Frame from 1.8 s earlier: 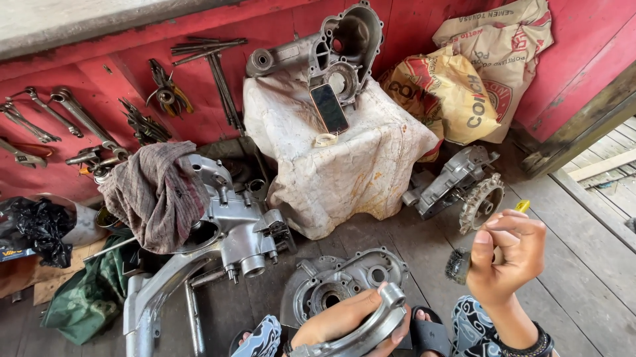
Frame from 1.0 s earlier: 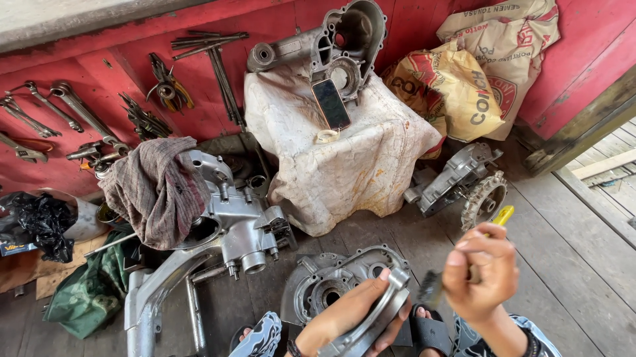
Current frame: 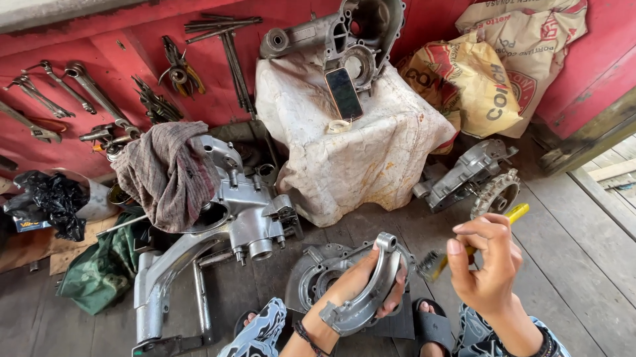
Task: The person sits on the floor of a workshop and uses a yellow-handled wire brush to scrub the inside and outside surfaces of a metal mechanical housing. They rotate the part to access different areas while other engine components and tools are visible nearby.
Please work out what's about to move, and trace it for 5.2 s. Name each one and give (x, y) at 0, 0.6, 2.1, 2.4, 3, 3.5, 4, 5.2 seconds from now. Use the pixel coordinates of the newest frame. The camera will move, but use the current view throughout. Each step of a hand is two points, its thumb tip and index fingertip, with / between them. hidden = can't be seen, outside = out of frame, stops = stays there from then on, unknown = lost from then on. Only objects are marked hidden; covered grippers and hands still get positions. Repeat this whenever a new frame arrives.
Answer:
yellow-handled wire brush: (477, 241) (463, 230) (498, 235) (509, 226) (452, 257) (484, 250) (483, 259) (490, 257)
curved metal brake shoe: (372, 295) (375, 304) (374, 308) (373, 307) (370, 281) (382, 288) (392, 286) (399, 280)
left hand: (379, 237)/(403, 281) (382, 242)/(399, 281) (384, 249)/(369, 275) (379, 247)/(383, 286) (399, 287)/(369, 268) (397, 292)/(393, 275) (420, 309)/(403, 275) (423, 304)/(408, 277)
right hand: (455, 239)/(461, 232) (439, 248)/(447, 234) (434, 272)/(467, 249) (438, 245)/(478, 227) (441, 269)/(434, 265) (454, 262)/(463, 255) (451, 270)/(458, 264) (461, 272)/(467, 261)

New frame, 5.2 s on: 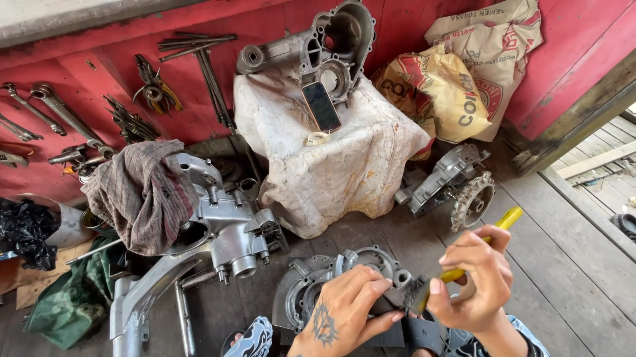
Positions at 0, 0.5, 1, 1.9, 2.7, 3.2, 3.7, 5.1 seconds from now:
yellow-handled wire brush: (465, 261) (468, 258) (472, 253) (490, 251) (474, 260) (474, 261) (471, 259) (464, 270)
curved metal brake shoe: (380, 290) (380, 290) (379, 289) (376, 290) (374, 290) (373, 291) (374, 293) (354, 316)
left hand: (404, 312)/(388, 286) (401, 307)/(384, 284) (404, 306)/(389, 284) (399, 303)/(382, 278) (400, 303)/(380, 279) (398, 303)/(379, 277) (398, 308)/(379, 283) (377, 267)/(392, 283)
right hand: (438, 278)/(444, 267) (428, 275)/(435, 268) (436, 266)/(440, 256) (447, 266)/(455, 258) (430, 276)/(441, 267) (427, 276)/(439, 269) (436, 275)/(446, 260) (423, 283)/(429, 288)

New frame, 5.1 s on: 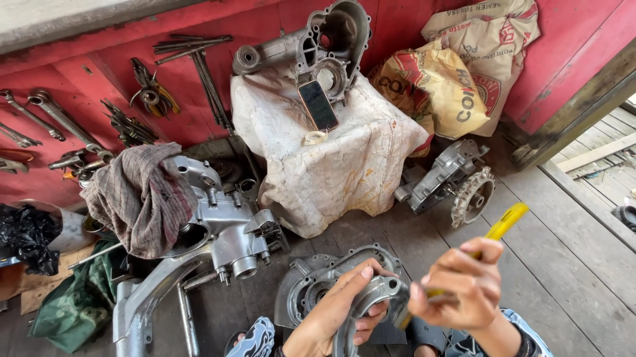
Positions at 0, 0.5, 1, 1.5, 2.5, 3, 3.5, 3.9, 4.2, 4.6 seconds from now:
yellow-handled wire brush: (461, 267) (469, 251) (476, 245) (465, 257) (456, 252) (453, 258) (453, 252) (468, 243) (464, 246) (460, 244)
curved metal brake shoe: (353, 314) (357, 319) (352, 317) (351, 309) (350, 304) (348, 303) (359, 303) (364, 310) stops
left hand: (375, 265)/(390, 280) (382, 278)/(390, 295) (377, 265)/(395, 282) (367, 258)/(388, 266) (362, 255)/(382, 263) (361, 253)/(380, 261) (362, 257)/(382, 249) (370, 264)/(379, 297) (367, 261)/(374, 292) (366, 262)/(382, 292)
right hand: (420, 281)/(426, 286) (436, 255)/(446, 254) (445, 248)/(460, 244) (418, 264)/(427, 269) (411, 260)/(417, 264) (403, 263)/(411, 268) (403, 255)/(410, 264) (421, 241)/(429, 246) (420, 242)/(425, 248) (414, 239)/(422, 243)

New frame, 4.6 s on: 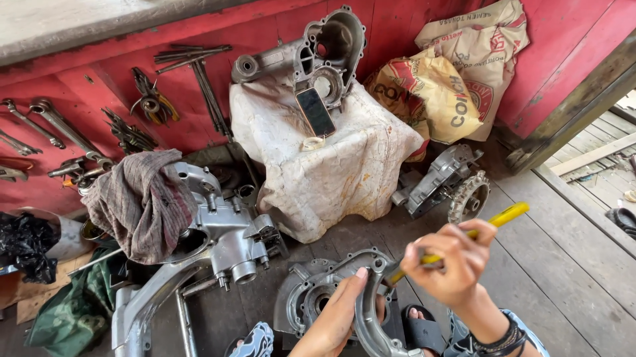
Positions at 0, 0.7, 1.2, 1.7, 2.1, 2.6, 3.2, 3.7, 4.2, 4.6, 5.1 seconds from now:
yellow-handled wire brush: (455, 246) (451, 252) (451, 253) (451, 255) (470, 248) (470, 245) (460, 246) (459, 249) (442, 254) (448, 250) (458, 236)
curved metal brake shoe: (366, 313) (367, 316) (366, 317) (359, 313) (361, 312) (368, 316) (395, 316) (396, 319) (377, 316) (361, 312) (354, 299)
left hand: (365, 266)/(381, 295) (363, 268)/(376, 293) (360, 265)/(381, 302) (365, 266)/(377, 299) (368, 266)/(378, 297) (369, 264)/(382, 316) (378, 276)/(379, 247) (391, 291)/(394, 267) (373, 271)/(389, 269) (355, 260)/(381, 264) (341, 252)/(367, 241)
right hand: (411, 242)/(419, 246) (403, 250)/(408, 258) (401, 251)/(409, 258) (408, 255)/(414, 263) (418, 249)/(428, 257) (423, 243)/(427, 253) (419, 238)/(426, 243) (412, 250)/(422, 250) (398, 251)/(403, 250) (404, 252)/(409, 252) (446, 237)/(440, 222)

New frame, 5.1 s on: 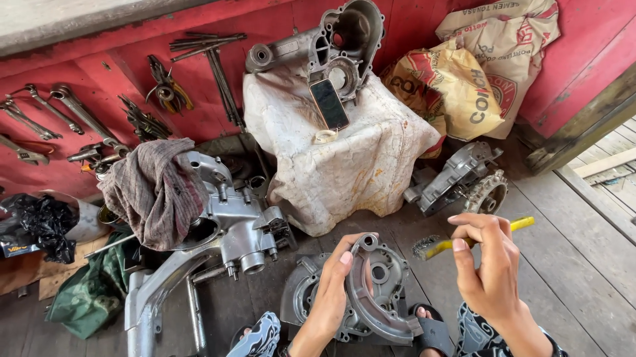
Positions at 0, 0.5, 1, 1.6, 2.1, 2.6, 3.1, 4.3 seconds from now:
yellow-handled wire brush: (473, 238) (445, 246) (439, 262) (438, 272) (414, 234) (394, 230) (410, 230) (420, 228)
curved metal brake shoe: (362, 297) (349, 295) (369, 306) (374, 293) (364, 282) (342, 266) (338, 268) (346, 263)
left hand: (350, 249)/(377, 239) (349, 243)/(389, 247) (371, 261)/(401, 269) (377, 259)/(398, 262) (366, 249)/(383, 246) (340, 232)/(366, 239) (343, 236)/(354, 257) (342, 232)/(350, 242)
right hand: (461, 239)/(454, 222) (445, 259)/(427, 232) (391, 277)/(387, 260) (387, 267)/(393, 242) (366, 266)/(386, 208) (391, 237)/(384, 226) (380, 248)/(383, 235) (380, 232)/(388, 232)

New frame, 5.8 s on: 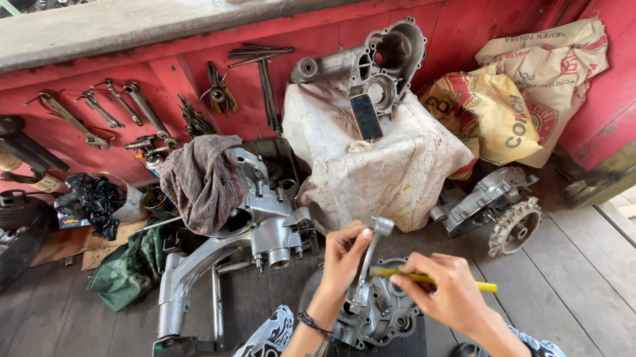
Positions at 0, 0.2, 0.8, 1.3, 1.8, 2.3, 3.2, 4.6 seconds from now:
yellow-handled wire brush: (432, 280) (424, 294) (463, 260) (474, 232) (432, 265) (474, 252) (470, 264) (441, 255)
curved metal brake shoe: (367, 263) (363, 263) (377, 265) (379, 262) (379, 251) (423, 260) (421, 263) (363, 227)
left hand: (372, 230)/(381, 238) (368, 230)/(382, 230) (383, 236)/(389, 248) (381, 232)/(389, 254) (385, 236)/(382, 230) (446, 333)/(410, 221) (321, 249)/(391, 206) (359, 282)/(385, 250)
right hand: (392, 282)/(403, 281) (386, 300)/(400, 301) (417, 253)/(427, 251) (459, 231)/(461, 224) (392, 262)/(399, 257) (437, 235)/(432, 240) (438, 246)/(433, 250) (435, 258)/(426, 247)

